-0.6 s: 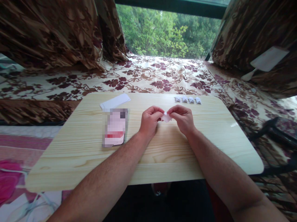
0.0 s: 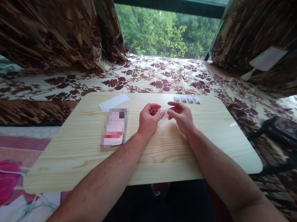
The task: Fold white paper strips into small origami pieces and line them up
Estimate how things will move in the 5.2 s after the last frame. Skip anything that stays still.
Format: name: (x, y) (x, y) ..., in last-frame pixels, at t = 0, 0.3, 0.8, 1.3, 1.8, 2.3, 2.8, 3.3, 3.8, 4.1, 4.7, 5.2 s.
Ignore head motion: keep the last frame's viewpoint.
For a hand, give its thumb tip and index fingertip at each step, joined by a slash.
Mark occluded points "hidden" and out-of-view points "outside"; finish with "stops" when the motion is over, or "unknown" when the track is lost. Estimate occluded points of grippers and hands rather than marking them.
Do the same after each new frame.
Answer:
right hand: (167, 111)/(168, 106) (166, 111)/(167, 110) (166, 110)/(167, 112) (166, 111)/(167, 112) (167, 109)/(166, 112) (166, 109)/(167, 113) (165, 110)/(167, 113) (166, 110)/(168, 113) (167, 110)/(168, 114) (167, 110)/(167, 114) (166, 111)/(167, 115) (165, 113)/(167, 117)

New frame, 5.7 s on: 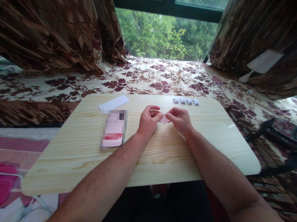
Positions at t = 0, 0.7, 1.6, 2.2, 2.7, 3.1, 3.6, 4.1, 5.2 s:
small folded white paper piece: (164, 120) (164, 121) (163, 114) (161, 113) (163, 113) (163, 113) (163, 114) (163, 115) (165, 116)
right hand: (165, 114)/(168, 118) (165, 114)/(167, 118) (164, 114)/(167, 116) (163, 115)/(166, 116) (165, 113)/(166, 110) (165, 113)/(167, 115) (165, 114)/(166, 115) (166, 116)/(165, 115) (166, 113)/(168, 110)

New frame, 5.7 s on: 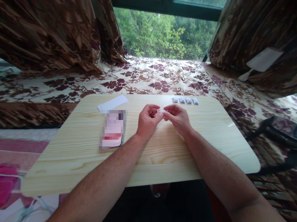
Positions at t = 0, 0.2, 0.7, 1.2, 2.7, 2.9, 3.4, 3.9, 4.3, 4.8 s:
right hand: (162, 113)/(165, 110) (163, 113)/(165, 110) (163, 114)/(165, 110) (162, 113)/(164, 111) (165, 114)/(164, 111) (165, 115)/(164, 112) (166, 112)/(166, 110) (162, 114)/(166, 115) stops

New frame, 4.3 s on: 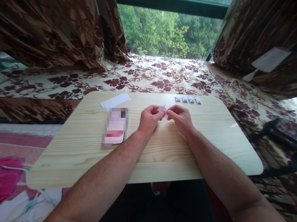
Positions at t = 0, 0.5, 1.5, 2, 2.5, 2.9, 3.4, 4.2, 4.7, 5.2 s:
small folded white paper piece: (163, 112) (163, 112) (164, 112) (166, 115) (165, 113) (166, 113) (166, 115) stops

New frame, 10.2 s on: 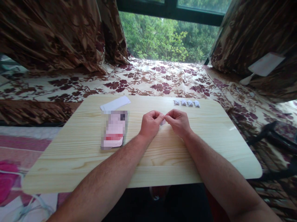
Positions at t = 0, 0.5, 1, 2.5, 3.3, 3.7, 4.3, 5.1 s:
small folded white paper piece: (163, 121) (163, 116) (165, 114) (164, 116) (161, 114) (160, 114) (160, 114) (170, 105)
left hand: (166, 116)/(163, 118) (165, 113)/(163, 111) (165, 114)/(163, 112) (165, 116)/(163, 110) (163, 113)/(157, 105) (162, 113)/(157, 106) (161, 113)/(157, 106) (161, 115)/(160, 106)
right hand: (165, 117)/(167, 120) (167, 112)/(168, 115) (168, 111)/(168, 110) (165, 115)/(167, 119) (163, 119)/(163, 114) (163, 119)/(164, 114) (163, 119)/(163, 114) (171, 111)/(173, 108)

